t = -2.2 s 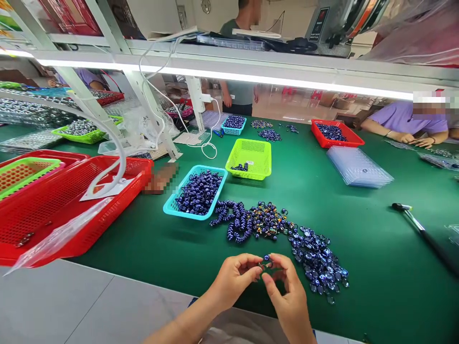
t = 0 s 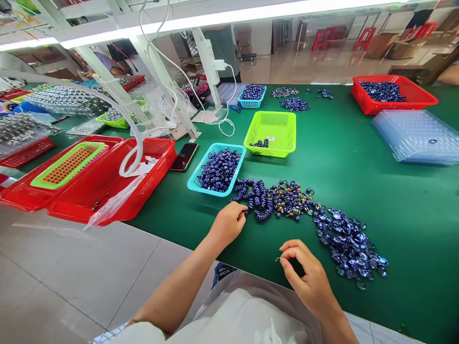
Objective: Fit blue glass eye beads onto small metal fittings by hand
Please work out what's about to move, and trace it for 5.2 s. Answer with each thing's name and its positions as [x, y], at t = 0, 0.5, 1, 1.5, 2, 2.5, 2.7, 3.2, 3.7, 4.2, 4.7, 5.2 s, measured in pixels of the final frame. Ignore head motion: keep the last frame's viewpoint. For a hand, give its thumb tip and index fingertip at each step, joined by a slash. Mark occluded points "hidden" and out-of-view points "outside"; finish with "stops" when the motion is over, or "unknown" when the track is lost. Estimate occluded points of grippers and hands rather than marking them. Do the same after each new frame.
small metal fitting with blue eye bead: [279, 258] [275, 258] [283, 255] [287, 251] [283, 250] [282, 251] [280, 246] [276, 249] [279, 252] [285, 250] [287, 253] [281, 256]
dark blue ring bead: [245, 211] [268, 231] [283, 240] [282, 246] [281, 249] [281, 248] [280, 245] [276, 247] [279, 250] [285, 248] [287, 250] hidden
left hand: [241, 213]/[249, 210] [268, 229]/[272, 227] [284, 241]/[286, 237] [284, 253]/[288, 243] [283, 254]/[291, 245] [283, 256]/[286, 240] [283, 250]/[283, 244] [279, 246]/[279, 244] [282, 249]/[283, 247] [287, 253]/[290, 245] [288, 252]/[289, 248] [283, 250]/[286, 247]
right hand: [286, 259]/[284, 266] [283, 261]/[279, 262] [290, 261]/[287, 260] [294, 255]/[292, 259] [287, 250]/[287, 255] [285, 248]/[288, 256] [284, 247]/[286, 253] [290, 257]/[287, 252] [287, 261]/[280, 252] [292, 255]/[289, 254] [293, 254]/[289, 253] [293, 268]/[281, 263]

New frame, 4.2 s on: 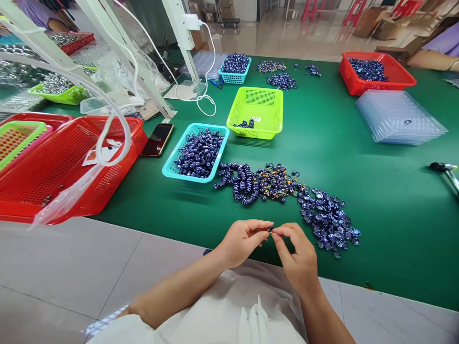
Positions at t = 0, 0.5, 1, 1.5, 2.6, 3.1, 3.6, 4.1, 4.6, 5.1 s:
small metal fitting with blue eye bead: [270, 231] [272, 235] [266, 238] [268, 241] [269, 240] [272, 240] [277, 243] [271, 229] [267, 225] [272, 229]
blue glass eye bead: hidden hidden hidden hidden hidden hidden hidden [305, 220] [285, 225] [281, 229]
left hand: [272, 234]/[275, 227] [272, 233]/[274, 230] [269, 232]/[271, 229] [274, 235]/[273, 231] [267, 237]/[274, 233] [270, 238]/[276, 235] [274, 238]/[278, 237] [274, 229]/[274, 225] [271, 222]/[269, 219] [275, 227]/[273, 222]
right hand: [277, 236]/[274, 235] [278, 235]/[274, 234] [277, 248]/[266, 245] [278, 244]/[274, 239] [279, 242]/[273, 237] [278, 239]/[273, 239] [291, 236]/[286, 235] [307, 224]/[303, 220] [290, 228]/[285, 223] [284, 233]/[281, 229]

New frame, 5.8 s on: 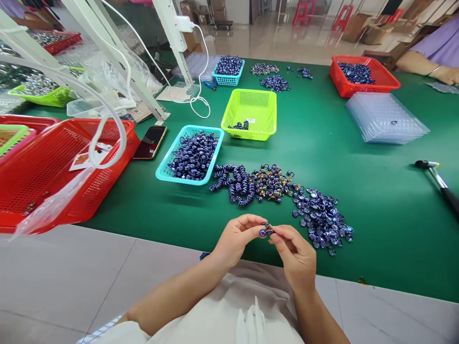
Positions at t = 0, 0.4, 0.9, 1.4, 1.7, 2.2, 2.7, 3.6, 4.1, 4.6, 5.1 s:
small metal fitting with blue eye bead: [265, 230] [265, 232] [265, 233] [268, 235] [268, 235] [269, 236] [271, 236] [269, 248] [272, 256] [268, 253] [280, 234]
blue glass eye bead: [270, 229] [267, 229] [266, 229] [268, 232] [269, 232] [270, 233] [270, 233] [269, 243] [271, 250] [268, 249] hidden
left hand: [267, 228]/[266, 223] [266, 231]/[267, 224] [262, 231]/[268, 226] [262, 233]/[272, 229] [263, 234]/[273, 227] [263, 234]/[272, 229] [266, 238]/[274, 232] [268, 245]/[263, 239] [272, 271]/[279, 237] [271, 261]/[279, 238] [283, 256]/[283, 227]
right hand: [274, 237]/[271, 231] [271, 234]/[268, 228] [270, 234]/[266, 228] [271, 236]/[268, 230] [273, 237]/[270, 230] [273, 239]/[270, 234] [272, 236]/[269, 231] [271, 246]/[261, 234] [268, 255]/[264, 248] [268, 252]/[263, 246] [284, 231]/[272, 237]

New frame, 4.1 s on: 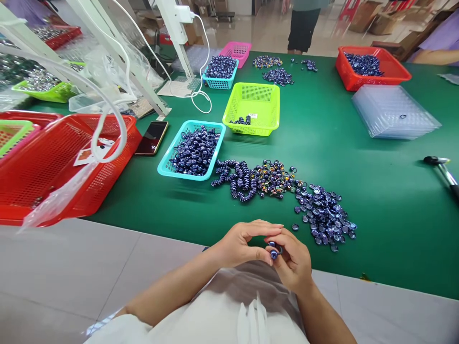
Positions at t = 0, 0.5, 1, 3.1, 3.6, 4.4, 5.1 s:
small metal fitting with blue eye bead: [273, 251] [270, 248] [282, 230] hidden hidden hidden hidden
small metal fitting with blue eye bead: hidden hidden hidden hidden hidden [269, 216] [275, 225]
handful of blue and gold fittings: hidden hidden hidden hidden [280, 190] [267, 215] [261, 213]
left hand: [273, 267]/[281, 232] [272, 257]/[281, 233] [285, 252]/[285, 223] [212, 131]/[211, 129] [247, 181]/[253, 163] [260, 219]/[267, 213] [273, 231]/[277, 219]
right hand: [270, 250]/[266, 244] [270, 248]/[264, 241] [286, 227]/[274, 233] [260, 241]/[253, 238] [283, 201]/[277, 191] [279, 216]/[275, 211] [283, 227]/[280, 221]

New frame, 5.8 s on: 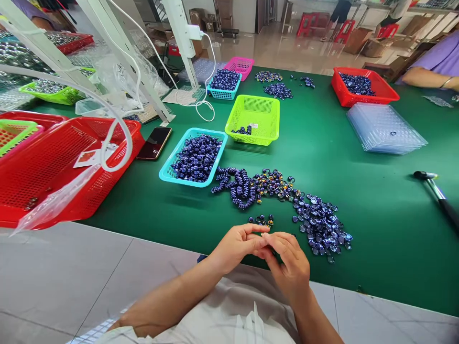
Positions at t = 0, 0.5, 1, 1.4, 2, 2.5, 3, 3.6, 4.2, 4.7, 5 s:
dark blue ring bead: hidden hidden hidden [229, 214] [235, 217] [248, 227] [263, 229] [264, 235] [263, 239] [262, 236] [261, 235]
left hand: [269, 239]/[271, 231] [267, 249]/[267, 232] [236, 203]/[241, 198] [233, 218]/[235, 210] [233, 217]/[236, 208] [245, 230]/[248, 229] [263, 229]/[265, 226] [264, 241]/[266, 232] [265, 244]/[270, 238] [264, 240]/[266, 233] [262, 236]/[264, 231]
right hand: [267, 248]/[265, 237] [267, 255]/[262, 247] [271, 253]/[264, 251] [269, 250]/[262, 249] [268, 250]/[262, 249] [271, 244]/[268, 243] [271, 246]/[268, 241] [271, 238]/[269, 237] [268, 240]/[267, 245] [265, 237]/[266, 241] [266, 242]/[264, 238]

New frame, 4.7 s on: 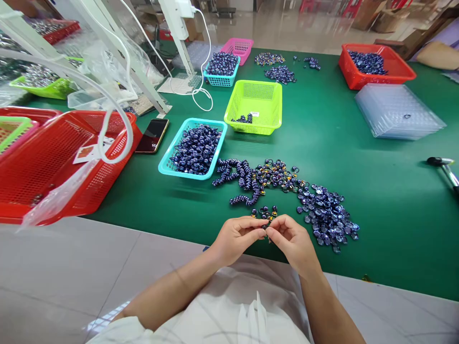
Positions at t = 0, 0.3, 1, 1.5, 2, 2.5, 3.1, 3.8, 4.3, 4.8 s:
small metal fitting with blue eye bead: [267, 229] [265, 228] [266, 232] [269, 229] [263, 225] [269, 221] [271, 239] stops
left hand: [268, 232]/[270, 224] [266, 228]/[268, 222] [268, 230]/[271, 227] [268, 234]/[275, 224] [264, 221]/[267, 219] [267, 222]/[269, 217] [271, 230]/[270, 225] [267, 232]/[272, 227] stops
right hand: [268, 229]/[270, 232] [270, 233]/[268, 229] [272, 236]/[268, 234] [274, 229]/[273, 234] [273, 233]/[272, 232] [272, 228]/[271, 229] [279, 243]/[276, 239] [277, 238]/[273, 235] [277, 237]/[271, 236] [275, 235]/[272, 232]

